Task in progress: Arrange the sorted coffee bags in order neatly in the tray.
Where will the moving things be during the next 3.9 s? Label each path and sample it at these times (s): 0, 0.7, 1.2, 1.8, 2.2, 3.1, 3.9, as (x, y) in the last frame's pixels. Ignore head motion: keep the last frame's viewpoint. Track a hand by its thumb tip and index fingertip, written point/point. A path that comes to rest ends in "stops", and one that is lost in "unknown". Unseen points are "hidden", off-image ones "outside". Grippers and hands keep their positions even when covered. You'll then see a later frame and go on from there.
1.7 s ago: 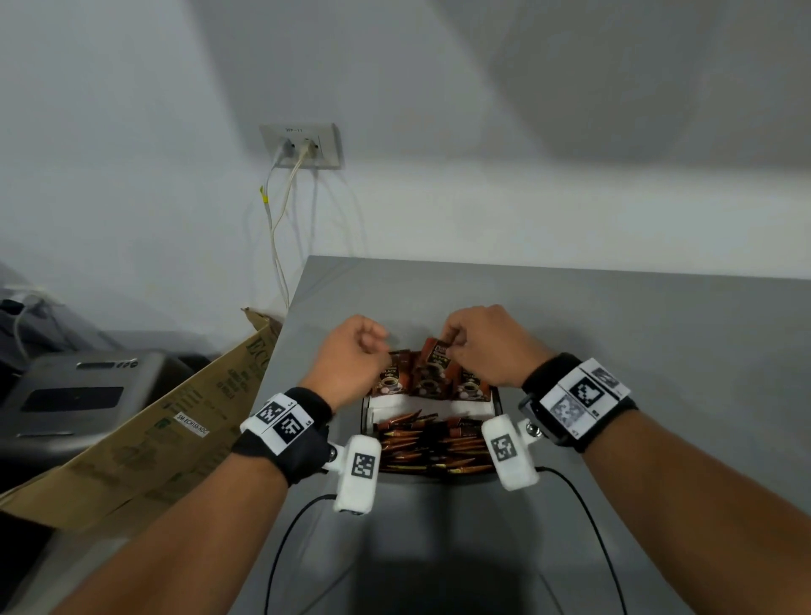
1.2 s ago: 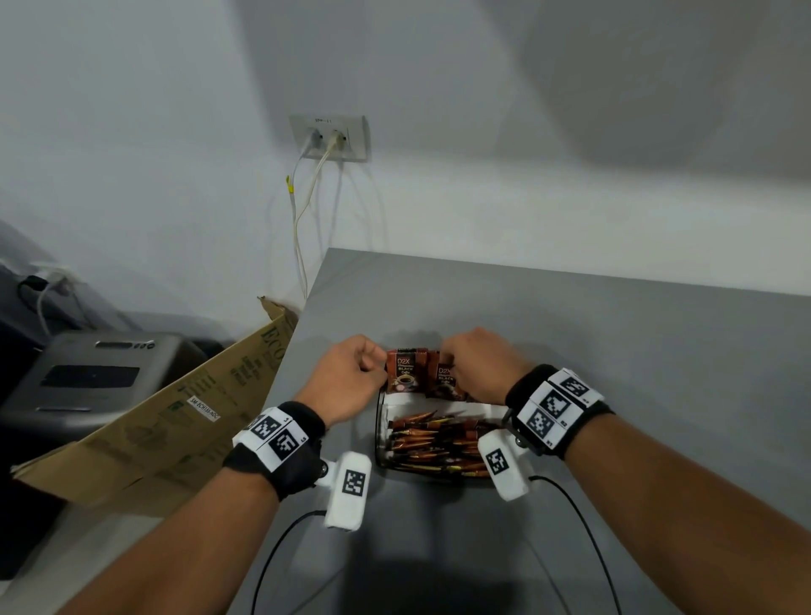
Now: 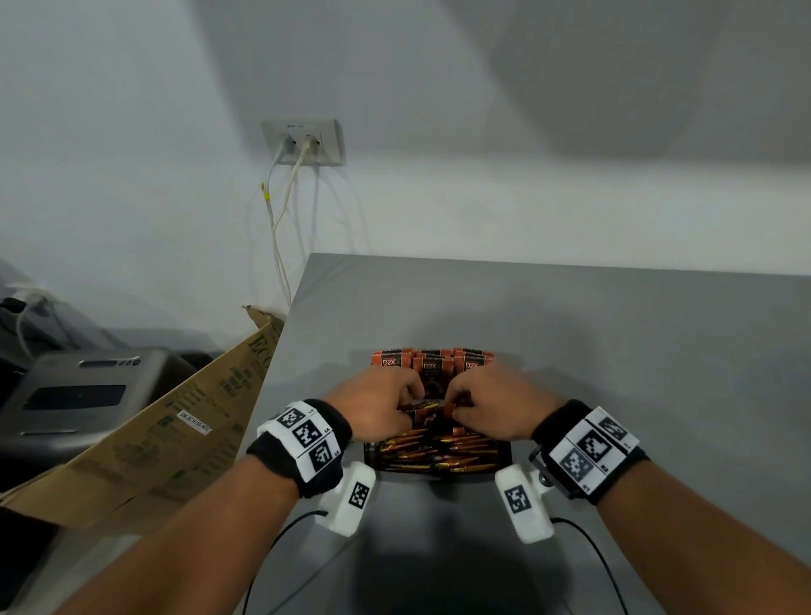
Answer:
bunch of red-brown coffee bags: (428, 411) (427, 377) (425, 348) (432, 359) (426, 352) (432, 337) (452, 317)
left hand: (408, 418)/(423, 396) (405, 383)/(409, 377) (410, 316)/(451, 316) (440, 354)/(454, 331) (439, 357)/(440, 311) (431, 345)/(416, 312) (423, 300)/(424, 312)
right hand: (448, 408)/(442, 407) (460, 386)/(451, 390) (444, 337)/(436, 312) (415, 409)/(416, 314) (433, 339)/(442, 303) (438, 333)/(441, 324) (466, 316)/(475, 307)

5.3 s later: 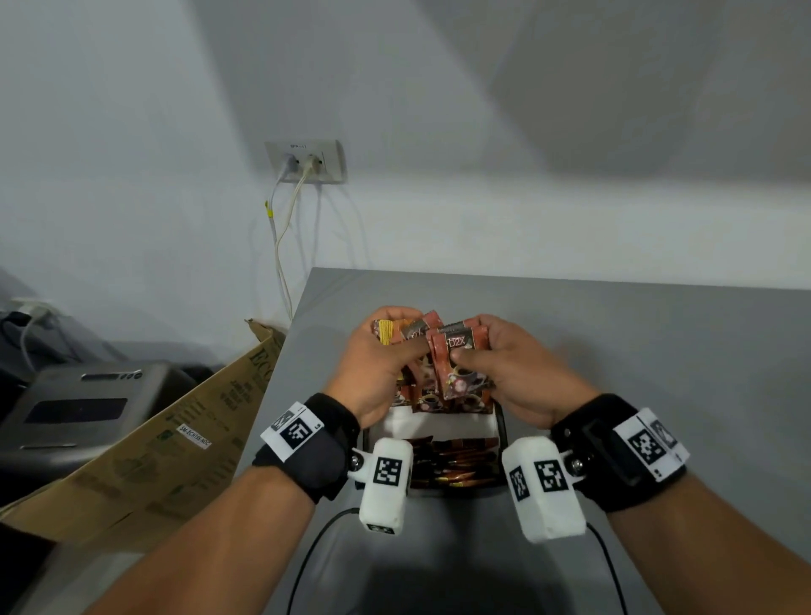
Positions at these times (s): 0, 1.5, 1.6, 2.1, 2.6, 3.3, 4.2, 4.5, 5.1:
bunch of red-brown coffee bags: (437, 355) (450, 343) (482, 333) (486, 338) (471, 341) (431, 365) (330, 354) (336, 358) (345, 365)
red-brown coffee bag: hidden hidden hidden hidden hidden hidden (399, 370) (382, 387) (384, 386)
left hand: (430, 346)/(423, 320) (416, 350)/(429, 328) (404, 351)/(419, 327) (388, 338)/(417, 336) (412, 341)/(410, 331) (439, 347)/(455, 340) (347, 332)/(341, 317) (354, 348)/(350, 333) (353, 371)/(360, 351)
right hand: (451, 358)/(446, 344) (464, 337)/(463, 317) (477, 331)/(470, 311) (480, 334)/(467, 313) (473, 339)/(458, 324) (419, 423)/(417, 297) (426, 352)/(412, 357) (409, 374)/(403, 383) (400, 362)/(393, 363)

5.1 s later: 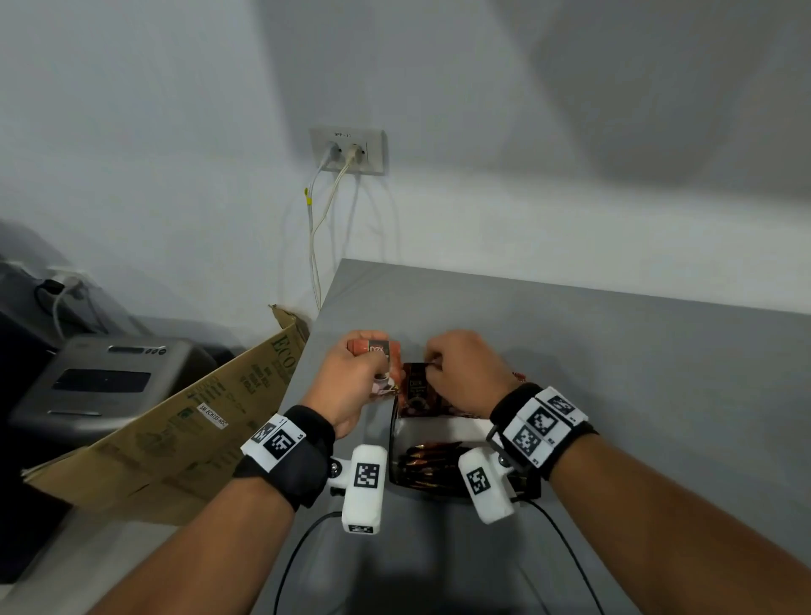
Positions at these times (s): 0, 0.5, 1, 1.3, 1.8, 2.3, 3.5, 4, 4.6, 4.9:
bunch of red-brown coffee bags: (379, 363) (365, 355) (367, 366) (369, 366) (393, 363) (364, 371) (379, 357) (365, 372) (380, 378) (386, 367)
red-brown coffee bag: (417, 387) (417, 391) (414, 398) (416, 396) (416, 408) hidden hidden hidden hidden hidden
red-brown coffee bag: hidden hidden hidden hidden (411, 369) (418, 407) (419, 416) hidden hidden hidden
red-brown coffee bag: hidden hidden hidden hidden hidden hidden (419, 371) (417, 414) (418, 411) (418, 423)
left hand: (386, 369)/(395, 350) (382, 348)/(380, 331) (386, 361)/(384, 346) (388, 363)/(387, 348) (416, 377)/(412, 345) (384, 367)/(382, 351) (410, 368)/(403, 350) (385, 375)/(386, 366) (382, 380)/(389, 366) (416, 388)/(410, 360)
right hand: (433, 363)/(426, 364) (442, 380)/(431, 385) (432, 383)/(424, 392) (435, 384)/(425, 381) (426, 351)/(417, 344) (441, 393)/(428, 399) (434, 352)/(427, 351) (438, 396)/(422, 399) (442, 396)/(433, 389) (422, 362)/(415, 357)

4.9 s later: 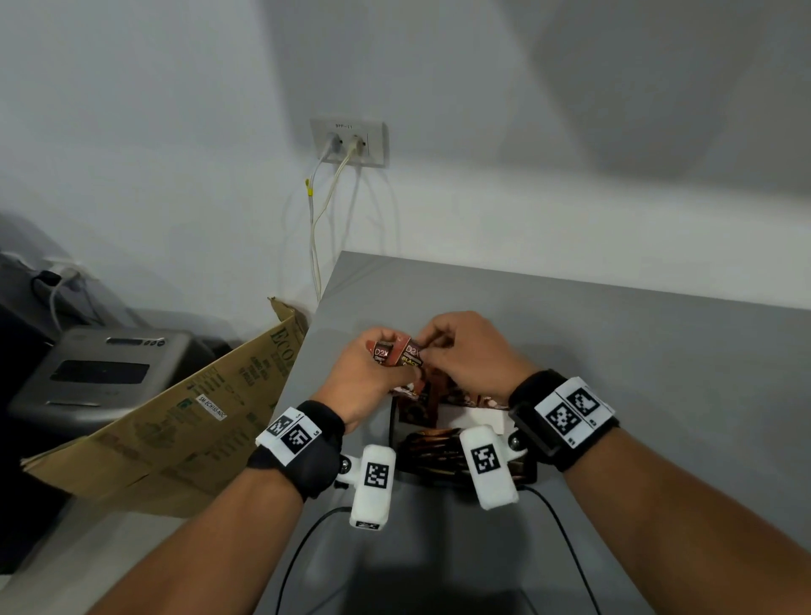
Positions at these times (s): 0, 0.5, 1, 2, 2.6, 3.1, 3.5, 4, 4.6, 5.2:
bunch of red-brown coffee bags: (387, 355) (363, 358) (365, 359) hidden hidden hidden hidden hidden hidden hidden
red-brown coffee bag: (407, 359) (417, 406) (416, 402) hidden hidden hidden hidden hidden hidden hidden
bunch of red-orange coffee bags: hidden hidden hidden hidden (422, 438) (423, 430) (436, 407) (424, 366) (393, 382) (405, 380)
few red-brown coffee bags: hidden hidden hidden hidden hidden hidden hidden hidden (457, 401) (490, 378)
left hand: (415, 375)/(410, 348) (385, 368)/(383, 353) (385, 366)/(387, 353) (381, 377)/(382, 366) (386, 380)/(389, 372) (387, 398)/(390, 391) (383, 409)/(395, 391) (438, 374)/(437, 351) (408, 393)/(409, 362) (431, 355)/(426, 355)
right hand: (421, 350)/(414, 345) (443, 393)/(433, 400) (438, 385)/(426, 390) (426, 392)/(406, 397) (425, 443)/(425, 420) (427, 440)/(413, 420) (440, 409)/(433, 397) (461, 382)/(456, 378) (463, 405)/(454, 391) (494, 376)/(498, 354)

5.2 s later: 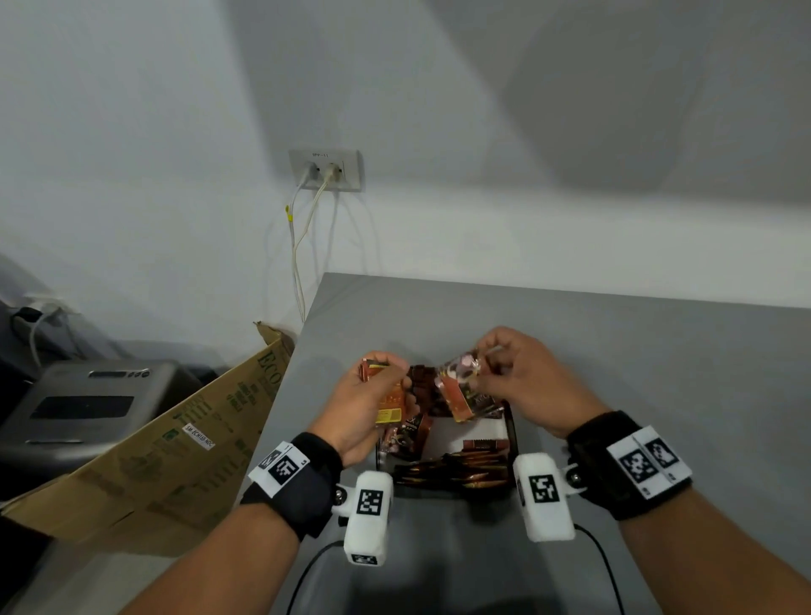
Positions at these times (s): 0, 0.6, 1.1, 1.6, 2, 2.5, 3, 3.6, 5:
bunch of red-orange coffee bags: (385, 392) (446, 380) (427, 368) (428, 368) (458, 370) (421, 352) (460, 366) (461, 362) (461, 350)
few red-brown coffee bags: (466, 385) (473, 362) (480, 342) (500, 328) (489, 360) (509, 342) (490, 359) (498, 357) (499, 342)
left hand: (409, 366)/(405, 367) (461, 374)/(474, 352) (459, 355)/(455, 328) (444, 367)/(449, 332) (462, 367)/(458, 335) (443, 357)/(442, 327) (455, 363)/(459, 340) (452, 359)/(452, 329) (440, 354)/(456, 334)
right hand: (470, 383)/(472, 361) (440, 427)/(425, 338) (485, 362)/(481, 363) (494, 333)/(493, 327) (483, 359)/(472, 345) (517, 336)/(510, 338) (488, 355)/(481, 346) (491, 353)/(486, 341) (500, 340)/(504, 316)

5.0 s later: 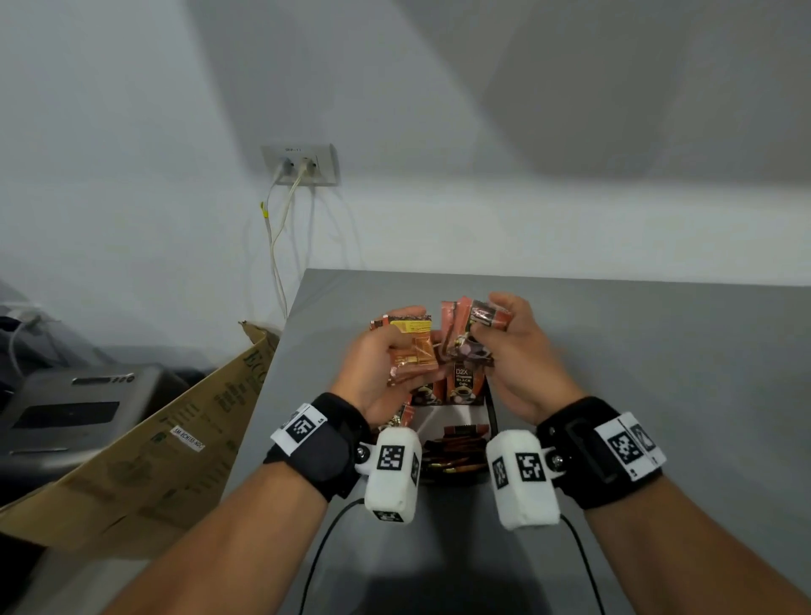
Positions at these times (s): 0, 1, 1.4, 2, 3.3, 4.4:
bunch of red-orange coffee bags: (437, 339) (436, 335) (442, 334) (433, 343) (442, 339) (396, 335)
few red-brown coffee bags: (474, 328) (463, 336) (471, 332) (469, 348) hidden hidden
left hand: (416, 343)/(432, 323) (433, 345)/(431, 320) (430, 346)/(433, 331) (418, 350)/(411, 327) (422, 316)/(455, 323) (430, 336)/(418, 310)
right hand: (475, 326)/(479, 303) (457, 332)/(459, 314) (464, 328)/(459, 314) (458, 343)/(455, 330) (450, 335)/(448, 318) (458, 323)/(450, 319)

